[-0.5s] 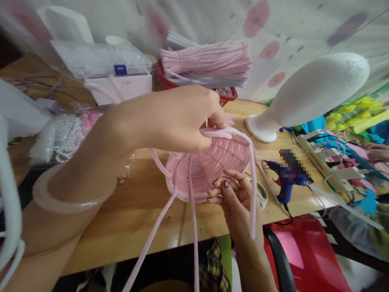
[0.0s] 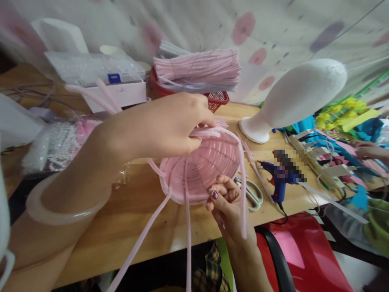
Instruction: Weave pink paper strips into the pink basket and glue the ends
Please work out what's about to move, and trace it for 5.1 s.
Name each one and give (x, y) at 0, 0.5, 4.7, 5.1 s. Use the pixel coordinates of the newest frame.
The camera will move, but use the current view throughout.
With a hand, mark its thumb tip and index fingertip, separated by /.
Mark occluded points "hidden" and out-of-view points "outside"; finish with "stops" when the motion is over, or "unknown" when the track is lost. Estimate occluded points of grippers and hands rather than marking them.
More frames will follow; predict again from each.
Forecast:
right hand: (211, 190)/(217, 181) (207, 201)/(198, 186) (185, 205)/(190, 185) (197, 207)/(191, 187)

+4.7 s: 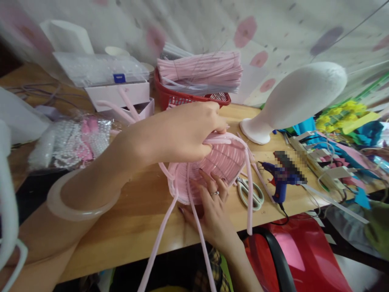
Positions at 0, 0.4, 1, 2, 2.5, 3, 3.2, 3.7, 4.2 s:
pink woven basket: (205, 167) (204, 166) (181, 152) (177, 142) stops
right hand: (187, 204)/(192, 184) (199, 206)/(193, 186) (256, 215)/(252, 187) outside (324, 263)/(276, 229) (290, 209)/(256, 193) (301, 215)/(259, 191) (324, 242)/(258, 196) (330, 232)/(259, 192)

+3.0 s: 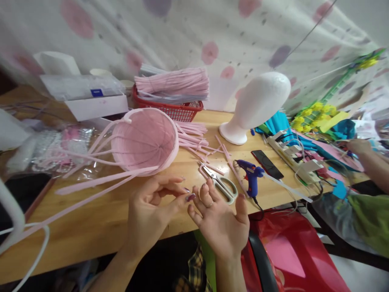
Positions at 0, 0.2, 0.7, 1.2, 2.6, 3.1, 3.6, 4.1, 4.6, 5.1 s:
left hand: (189, 195)/(183, 181) (189, 188)/(196, 182) (176, 179)/(184, 180) (173, 182)/(168, 205) (174, 186)/(181, 193) (184, 201)/(177, 211) (161, 189)/(165, 204) (161, 198)/(164, 209) (172, 193)/(173, 206) (177, 195)/(174, 209)
right hand: (241, 193)/(212, 181) (246, 195)/(212, 177) (250, 210)/(209, 182) (261, 204)/(214, 179) (220, 204)/(214, 177) (188, 198)/(182, 209) (209, 182)/(200, 190) (172, 200)/(159, 204) (182, 195)/(170, 197) (184, 194)/(175, 199)

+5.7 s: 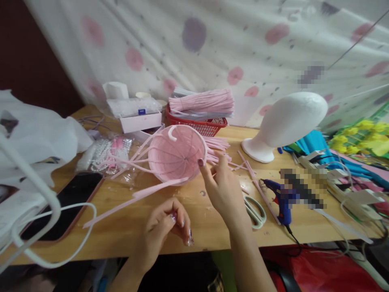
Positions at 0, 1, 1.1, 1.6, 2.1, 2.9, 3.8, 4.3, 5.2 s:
left hand: (182, 212)/(177, 226) (202, 213)/(204, 225) (205, 216)/(208, 226) (218, 236)/(207, 244) (217, 236)/(208, 238) (214, 237)/(204, 238) (210, 226)/(202, 234) (212, 227)/(196, 242) (208, 232)/(196, 243)
right hand: (200, 163)/(209, 159) (209, 231)/(202, 223) (212, 230)/(209, 217) (220, 224)/(213, 225) (216, 231)/(213, 228) (215, 226)/(210, 226) (218, 224)/(219, 213) (212, 223)/(211, 235) (216, 219)/(215, 237)

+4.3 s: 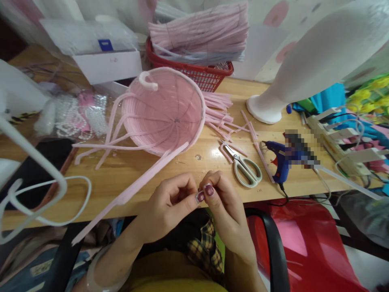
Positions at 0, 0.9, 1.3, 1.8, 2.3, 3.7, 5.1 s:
pink woven basket: (164, 111) (164, 111) (164, 111) (164, 111) (164, 111) (164, 111) (187, 147)
left hand: (206, 191)/(188, 205) (201, 196)/(188, 204) (187, 204)/(192, 201) (189, 207)/(180, 200) (197, 212)/(181, 207) (176, 177)/(183, 177) (173, 95)/(182, 78)
right hand: (206, 187)/(205, 198) (211, 183)/(209, 200) (201, 213)/(208, 200) (193, 228)/(201, 221) (189, 242)/(201, 230) (194, 191)/(188, 183) (217, 148)/(215, 144)

